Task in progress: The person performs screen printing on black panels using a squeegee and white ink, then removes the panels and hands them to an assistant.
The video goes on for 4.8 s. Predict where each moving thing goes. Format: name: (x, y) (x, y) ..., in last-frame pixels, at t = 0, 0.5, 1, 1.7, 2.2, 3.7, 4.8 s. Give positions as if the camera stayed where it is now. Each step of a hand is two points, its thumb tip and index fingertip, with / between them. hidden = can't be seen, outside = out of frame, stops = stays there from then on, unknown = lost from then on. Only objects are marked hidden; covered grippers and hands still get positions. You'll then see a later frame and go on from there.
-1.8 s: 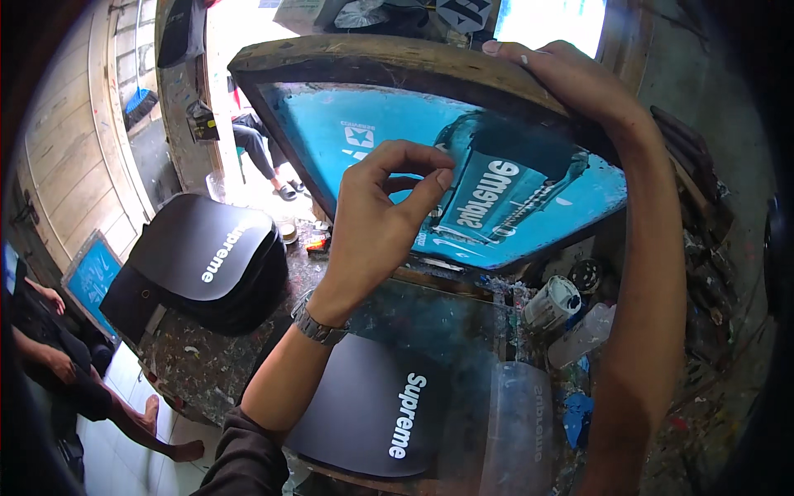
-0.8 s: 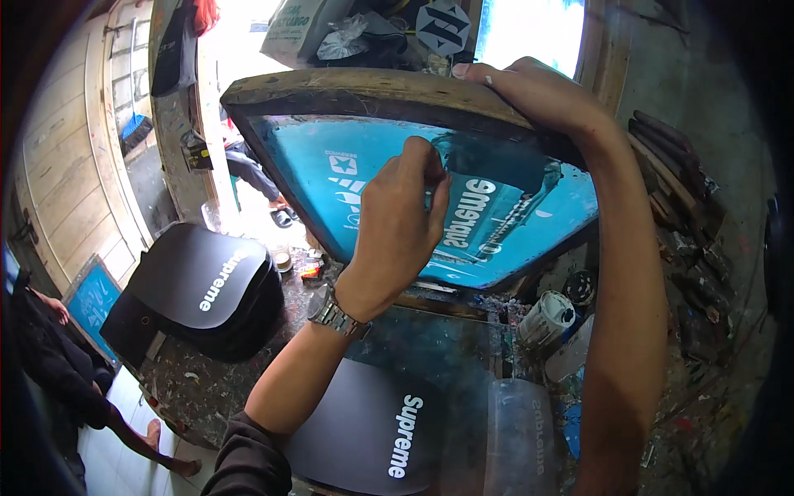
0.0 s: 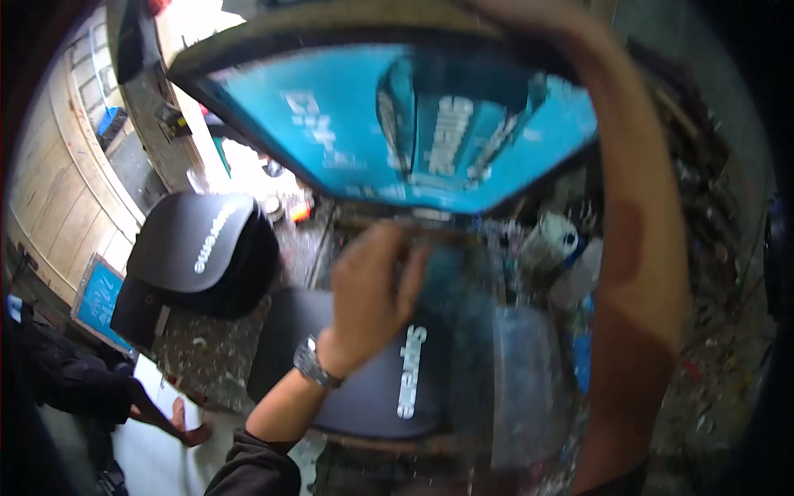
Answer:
wooden screen printing frame with blue mesh: (403, 124) (422, 202) (399, 343) (401, 341) (400, 341) (388, 338) (390, 331)
small wooden squeegee: hidden hidden (409, 432) (409, 432) (409, 432) (411, 437) (422, 297)
translucent plastic alignment sheet: (528, 384) (528, 384) (528, 384) (536, 382) (554, 391) (539, 382) (539, 382)
left hand: (444, 258)/(438, 235) (376, 423)/(375, 399) (297, 437)/(296, 431) (299, 435)/(298, 439) (310, 440)/(304, 446) (339, 455)/(340, 434) (338, 462)/(340, 439)
right hand: outside/(462, 19) (403, 69)/(463, 106) (376, 459)/(406, 446) (533, 423)/(575, 404) (570, 431)/(582, 412) (419, 444)/(407, 432) (435, 298)/(427, 287)

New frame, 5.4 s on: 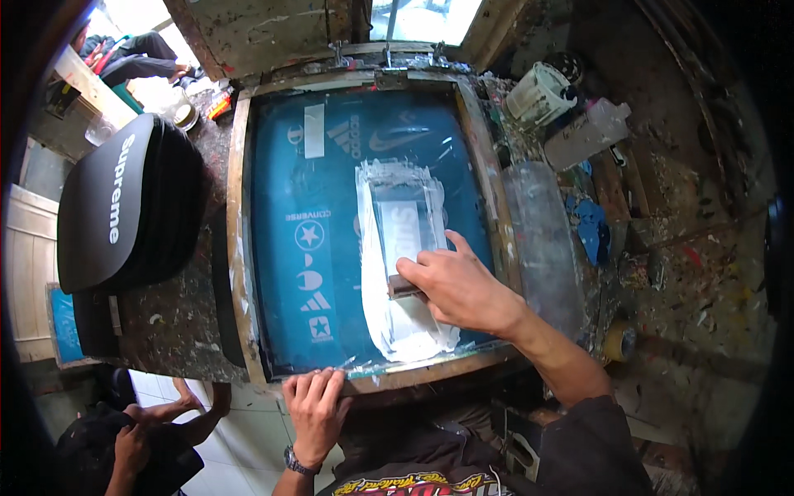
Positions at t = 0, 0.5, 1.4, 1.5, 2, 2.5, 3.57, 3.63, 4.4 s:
wooden screen printing frame with blue mesh: (366, 229) (377, 236) (392, 241) (394, 240) (242, 256) outside outside outside hidden
small wooden squeegee: (411, 284) (423, 340) (431, 349) (434, 349) (532, 164) hidden hidden hidden hidden
black Supreme panel: hidden hidden hidden hidden (347, 396) (347, 264) (90, 229) stops
black Supreme panel: hidden hidden hidden hidden hidden hidden (307, 309) (307, 309) (326, 268)
left hand: (349, 401)/(341, 372) (346, 384)/(339, 364) (345, 391)/(335, 370) (346, 391)/(335, 370) (273, 373)/(235, 381) (278, 340)/(248, 325) (159, 208)/(119, 177) (370, 273)/(364, 225) (380, 347)/(363, 312)
right hand: (432, 290)/(409, 271) (432, 352)/(417, 335) (408, 373)/(430, 356) (408, 374)/(432, 356) (500, 232)/(579, 158) unknown

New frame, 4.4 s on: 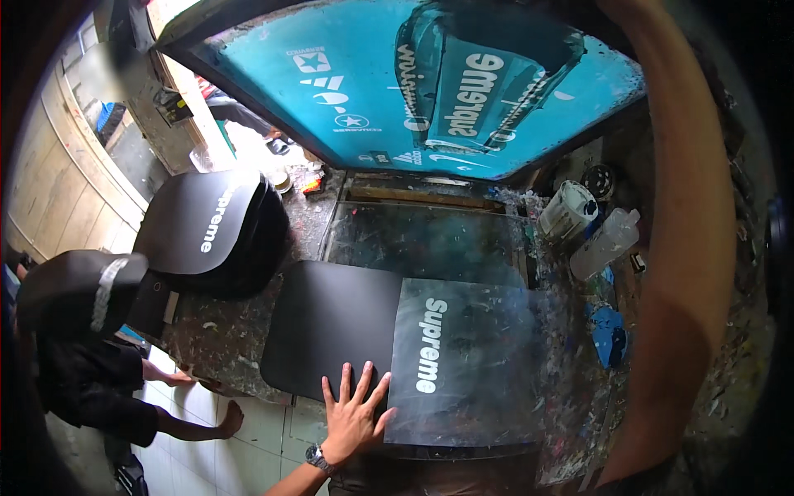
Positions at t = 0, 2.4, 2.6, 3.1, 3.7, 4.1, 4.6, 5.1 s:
wooden screen printing frame with blue mesh: hidden (423, 108) (429, 107) (425, 124) (404, 313) stops
small wooden squeegee: hidden hidden hidden hidden (423, 386) (437, 322) (443, 312) (435, 301)
translucent plastic alignment sheet: (462, 362) (462, 362) (462, 362) (510, 351) (576, 347) stops

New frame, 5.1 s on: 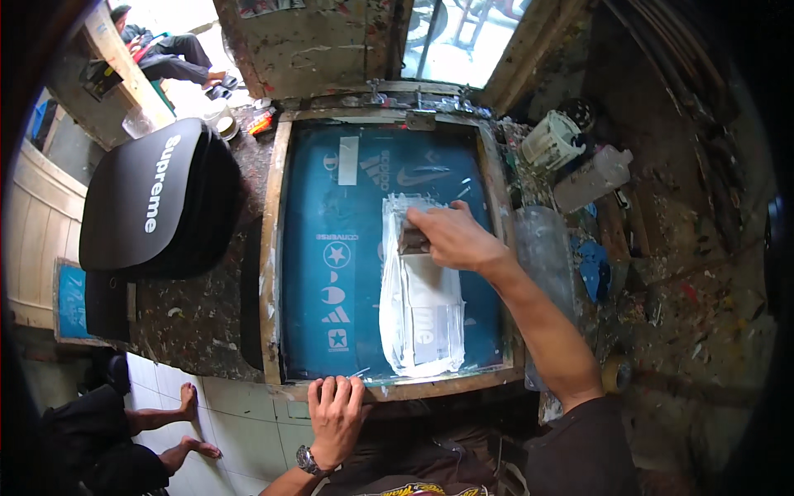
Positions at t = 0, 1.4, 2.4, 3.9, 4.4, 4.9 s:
wooden screen printing frame with blue mesh: (387, 250) (400, 278) (407, 27) outside outside outside
small wooden squeegee: (418, 241) (433, 374) hidden hidden hidden hidden
black Supreme panel: hidden hidden (342, 289) (159, 196) (155, 187) (155, 187)
black Supreme panel: hidden hidden hidden (234, 261) (238, 261) (300, 276)
left hand: (363, 408)/(356, 382) (362, 401)/(341, 381) (287, 359)/(243, 343) (70, 219)/(57, 217) (227, 306)/(212, 294) (326, 327)/(309, 309)
right hand: (432, 238)/(417, 223) (403, 392)/(438, 371) unknown

